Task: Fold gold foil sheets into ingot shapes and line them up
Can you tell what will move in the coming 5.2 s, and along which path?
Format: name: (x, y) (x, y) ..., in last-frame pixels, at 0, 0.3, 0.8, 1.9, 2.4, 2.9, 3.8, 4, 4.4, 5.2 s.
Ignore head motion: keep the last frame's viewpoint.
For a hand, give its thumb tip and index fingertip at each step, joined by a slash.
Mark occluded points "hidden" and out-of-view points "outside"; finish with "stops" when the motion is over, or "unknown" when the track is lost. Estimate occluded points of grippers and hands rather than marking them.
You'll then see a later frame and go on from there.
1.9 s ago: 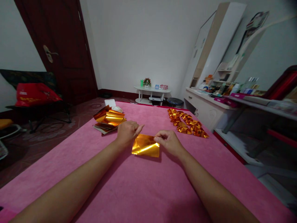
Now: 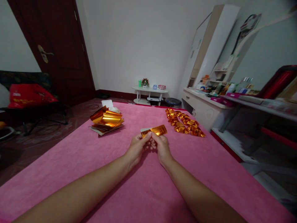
gold foil sheet with grey backing: (154, 131) (151, 132) (152, 131) (152, 133) (146, 137) (151, 136) (149, 142) (149, 144) (149, 144) (148, 140)
left hand: (152, 133)/(153, 139) (150, 132)/(147, 136) (153, 135)/(151, 136) (147, 136)/(147, 127) (144, 132)/(145, 132) (148, 137)/(150, 135) (144, 137)/(142, 130) (143, 140)/(142, 130) (141, 145)/(146, 145) (144, 149)/(146, 143)
right hand: (153, 132)/(154, 143) (167, 128)/(165, 138) (157, 130)/(156, 140) (162, 131)/(163, 130) (158, 132)/(159, 129) (160, 131)/(160, 131) (156, 138)/(160, 136) (156, 141)/(159, 141) (163, 147)/(153, 142) (157, 142)/(155, 146)

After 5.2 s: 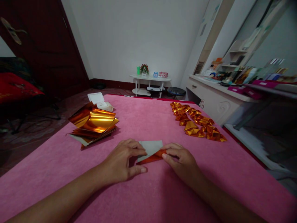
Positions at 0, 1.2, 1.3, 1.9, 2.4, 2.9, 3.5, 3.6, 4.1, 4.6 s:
gold foil sheet with grey backing: (151, 152) (151, 151) (152, 150) (150, 145) (151, 144) (150, 145) (151, 141) (150, 141) (153, 140) (153, 141)
left hand: (147, 169)/(149, 157) (143, 154)/(141, 139) (144, 155)/(141, 138) (146, 147)/(141, 141) (145, 150)/(148, 145) (144, 149)/(145, 150) (143, 144)/(145, 147) (144, 145)/(145, 146) (143, 145)/(144, 147) (143, 146)/(142, 148)
right hand: (164, 154)/(162, 160) (163, 154)/(164, 147) (163, 154)/(164, 150) (160, 148)/(167, 147) (163, 146)/(161, 141) (159, 152)/(160, 152) (163, 145)/(162, 151) (163, 145)/(161, 148) (165, 143)/(167, 148) (166, 144)/(169, 148)

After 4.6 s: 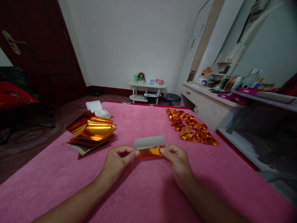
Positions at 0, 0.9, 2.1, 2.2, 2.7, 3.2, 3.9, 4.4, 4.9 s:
gold foil sheet with grey backing: (150, 147) (149, 147) (148, 148) (148, 148) (148, 151) (148, 155) stops
left hand: (140, 152)/(139, 155) (140, 152)/(138, 156) (138, 152)/(134, 157) (138, 152)/(133, 155) (138, 152)/(132, 148) (137, 159)/(139, 154) (144, 160)/(149, 162) (144, 163)/(149, 160) (147, 166)/(145, 158)
right hand: (162, 149)/(165, 154) (161, 150)/(164, 154) (159, 151)/(165, 156) (159, 151)/(165, 156) (158, 154)/(165, 152) (159, 158)/(160, 154) (158, 158)/(153, 157) (158, 162)/(156, 156) (162, 162)/(156, 156)

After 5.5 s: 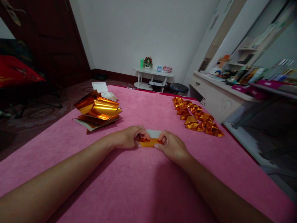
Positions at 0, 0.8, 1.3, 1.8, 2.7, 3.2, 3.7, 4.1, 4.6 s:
gold foil sheet with grey backing: (151, 139) (151, 139) (153, 138) (152, 138) (150, 138) (157, 132) (150, 145) (149, 139) (151, 140)
left hand: (139, 146)/(149, 141) (141, 145)/(152, 143) (146, 147)/(151, 144) (159, 159)/(153, 150) (138, 145)/(145, 128) (147, 134)/(148, 133) (146, 134)/(145, 137) (144, 133)/(140, 121) (144, 132)/(146, 131)
right hand: (156, 146)/(160, 142) (157, 145)/(161, 142) (147, 158)/(144, 136) (153, 167)/(155, 144) (162, 145)/(157, 145) (168, 131)/(164, 132) (161, 137)/(157, 134) (158, 142)/(157, 132) (165, 134)/(159, 130)

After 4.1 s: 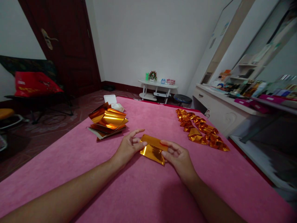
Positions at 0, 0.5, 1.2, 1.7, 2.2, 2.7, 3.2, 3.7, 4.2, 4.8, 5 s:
gold foil sheet with grey backing: (154, 149) (155, 150) (158, 141) (157, 142) (151, 134) (156, 143) (157, 152) (149, 152) (146, 152) stops
left hand: (149, 143)/(145, 131) (148, 142)/(150, 142) (143, 136)/(141, 129) (152, 152)/(155, 145) (142, 139)/(142, 138) (145, 144)/(145, 144) (153, 159)/(154, 152) (144, 156)/(148, 155) (146, 167)/(151, 165) (150, 167)/(154, 167) (149, 166)/(154, 165)
right hand: (162, 152)/(161, 143) (169, 145)/(163, 141) (168, 145)/(171, 158) (164, 149)/(167, 160) (162, 150)/(160, 153) (166, 149)/(168, 141) (166, 151)/(164, 151) (169, 156)/(161, 148) (162, 163)/(153, 160) (156, 159)/(155, 157) (156, 161)/(156, 158)

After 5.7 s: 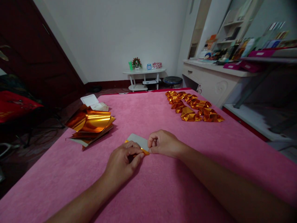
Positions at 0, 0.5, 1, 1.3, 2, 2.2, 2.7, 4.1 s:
gold foil sheet with grey backing: (138, 144) (139, 144) (139, 143) (139, 144) (139, 143) (140, 143) (141, 143) (148, 142)
left hand: (142, 154)/(146, 157) (141, 151)/(142, 156) (141, 152)/(139, 157) (141, 152)/(139, 156) (141, 152)/(139, 156) (140, 151)/(139, 156) (138, 152)/(138, 151) (141, 160)/(148, 151)
right hand: (152, 151)/(150, 149) (152, 152)/(150, 149) (151, 152)/(150, 149) (152, 151)/(148, 150) (154, 150)/(145, 152) (155, 151)/(145, 154) (155, 151)/(147, 156) (157, 145)/(147, 147)

